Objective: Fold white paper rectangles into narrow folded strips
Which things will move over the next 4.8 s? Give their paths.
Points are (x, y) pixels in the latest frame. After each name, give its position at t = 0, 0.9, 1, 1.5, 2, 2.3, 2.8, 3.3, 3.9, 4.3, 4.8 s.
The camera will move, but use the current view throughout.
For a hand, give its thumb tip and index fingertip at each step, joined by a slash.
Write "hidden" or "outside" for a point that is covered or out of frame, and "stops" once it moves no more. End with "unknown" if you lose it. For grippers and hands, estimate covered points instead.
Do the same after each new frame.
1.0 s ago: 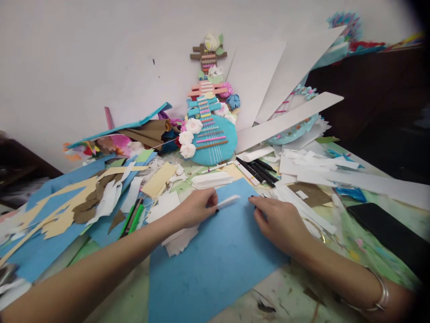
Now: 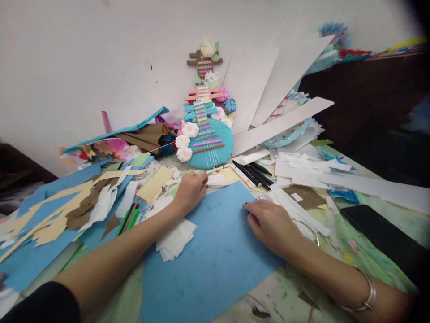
narrow folded white paper strip: (215, 179) (213, 173) (213, 174) (215, 173) (232, 176) (240, 175) stops
left hand: (205, 184)/(208, 185) (210, 182)/(206, 178) (209, 181)/(207, 179) (209, 177)/(207, 173) (233, 175)/(231, 174) (241, 172)/(239, 173) (213, 180)/(211, 180) (208, 181)/(208, 175) (207, 187)/(205, 184) (204, 192)/(210, 186) (205, 186)/(204, 185)
right hand: (251, 214)/(243, 212) (252, 214)/(244, 214) (251, 214)/(244, 214) (251, 213)/(246, 218) (251, 214)/(246, 218) (251, 215)/(248, 222) (251, 215)/(244, 218) stops

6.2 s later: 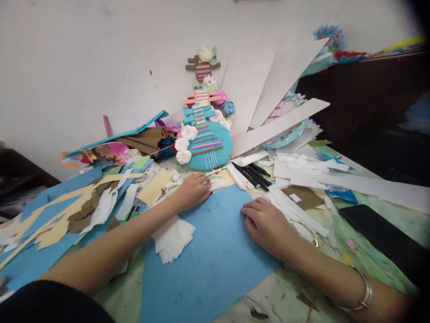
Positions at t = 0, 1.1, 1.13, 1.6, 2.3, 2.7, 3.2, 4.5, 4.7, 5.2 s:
creased white paper strip with pointed ends: (214, 186) (223, 217) (223, 217) (223, 218) (222, 216) (221, 219) (223, 218) (221, 210) (221, 214) (221, 217)
left hand: (211, 190)/(210, 191) (211, 221)/(215, 216) (211, 222)/(214, 218) (212, 219)/(216, 220) (216, 221)/(216, 213) (210, 225)/(216, 218) (214, 221)/(220, 221) (214, 215)/(218, 208) (217, 221)/(222, 206) (216, 228)/(213, 213)
right hand: (248, 217)/(242, 219) (240, 217)/(235, 220) (240, 218)/(235, 220) (238, 218)/(234, 222) (241, 215)/(236, 218) (240, 219)/(234, 221) (241, 220)/(237, 223) (240, 213)/(237, 208) (240, 216)/(235, 211) (237, 226)/(233, 217)

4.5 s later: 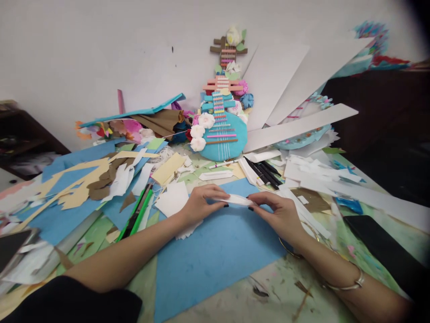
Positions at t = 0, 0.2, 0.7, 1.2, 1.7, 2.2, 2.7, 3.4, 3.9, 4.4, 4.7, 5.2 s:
creased white paper strip with pointed ends: (233, 200) (232, 204) (232, 207) (231, 206) (231, 205) (230, 204) (231, 207) (234, 211) (232, 211) (235, 214) stops
left hand: (227, 204)/(232, 198) (229, 209)/(236, 197) (227, 216)/(225, 202) (229, 216)/(232, 202) (229, 211)/(232, 199) (226, 215)/(228, 183) (225, 213)/(230, 206) (228, 214)/(231, 214) (226, 212)/(228, 206) (227, 215)/(237, 208) (229, 211)/(233, 209) (228, 212)/(235, 216)
right hand: (253, 206)/(249, 201) (251, 208)/(247, 203) (246, 217)/(244, 208) (246, 215)/(243, 212) (256, 205)/(247, 204) (250, 207)/(244, 208) (250, 209)/(242, 212) (248, 217)/(242, 218) (248, 215)/(246, 218) (249, 213)/(242, 209) (251, 212)/(243, 208) (250, 215)/(243, 218)

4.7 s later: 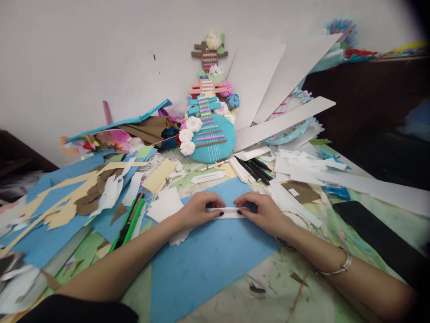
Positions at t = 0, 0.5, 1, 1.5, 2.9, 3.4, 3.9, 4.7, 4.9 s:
creased white paper strip with pointed ends: (227, 213) (229, 214) (226, 214) (226, 216) (237, 169) (238, 168) (239, 168) hidden hidden
white paper rectangle: (166, 205) (166, 205) (166, 205) (166, 205) (166, 205) (166, 205) (166, 205) (166, 205) (173, 214)
left hand: (222, 212)/(225, 209) (220, 213)/(228, 216) (217, 218)/(219, 221) (214, 216)/(215, 217) (231, 169)/(229, 170) unknown
right hand: (243, 210)/(235, 207) (242, 213)/(236, 216) (240, 216)/(239, 220) (243, 214)/(240, 216) (251, 186)/(241, 180) (251, 184)/(243, 177) (247, 187)/(241, 178) (244, 194)/(234, 189) (245, 195)/(235, 191)

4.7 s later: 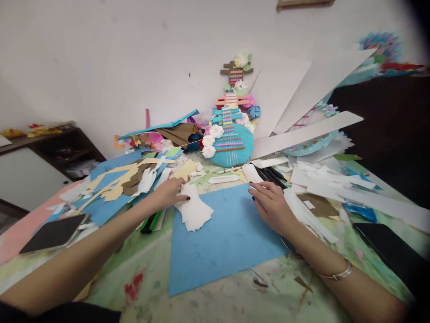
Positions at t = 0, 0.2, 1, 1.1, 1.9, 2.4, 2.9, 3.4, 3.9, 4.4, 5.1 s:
white paper rectangle: (192, 205) (193, 206) (206, 192) (222, 204) (238, 208) (235, 215) stops
left hand: (190, 198)/(188, 188) (190, 195)/(188, 187) (207, 182)/(207, 182) (218, 187)/(218, 187) (236, 224)/(240, 222) (233, 231)/(240, 235) (233, 227)/(238, 234) (235, 233)/(237, 236) (233, 231)/(234, 236) (234, 230)/(236, 235) (234, 229)/(237, 230)
right hand: (257, 198)/(247, 192) (257, 199)/(248, 193) (256, 203)/(246, 189) (253, 210)/(243, 188) (248, 221)/(238, 221) (250, 224)/(244, 229) (247, 228)/(243, 233) (246, 230)/(242, 234) (248, 231)/(243, 238) (248, 228)/(242, 233) (246, 228)/(243, 228)

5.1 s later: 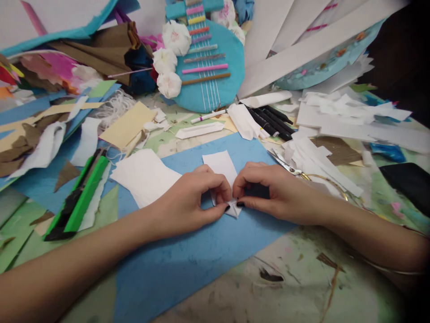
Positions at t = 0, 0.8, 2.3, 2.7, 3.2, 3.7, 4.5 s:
left hand: (223, 203)/(228, 204) (219, 226)/(235, 216) (214, 239)/(235, 220) (214, 240)/(236, 222) (215, 241)/(234, 218) (229, 249)/(238, 217) (245, 295)/(241, 220)
right hand: (242, 199)/(238, 200) (242, 201)/(239, 201) (240, 199)/(240, 200) (241, 200)/(238, 198) (240, 200)/(237, 205) (239, 201)/(229, 209) (242, 199)/(243, 195)

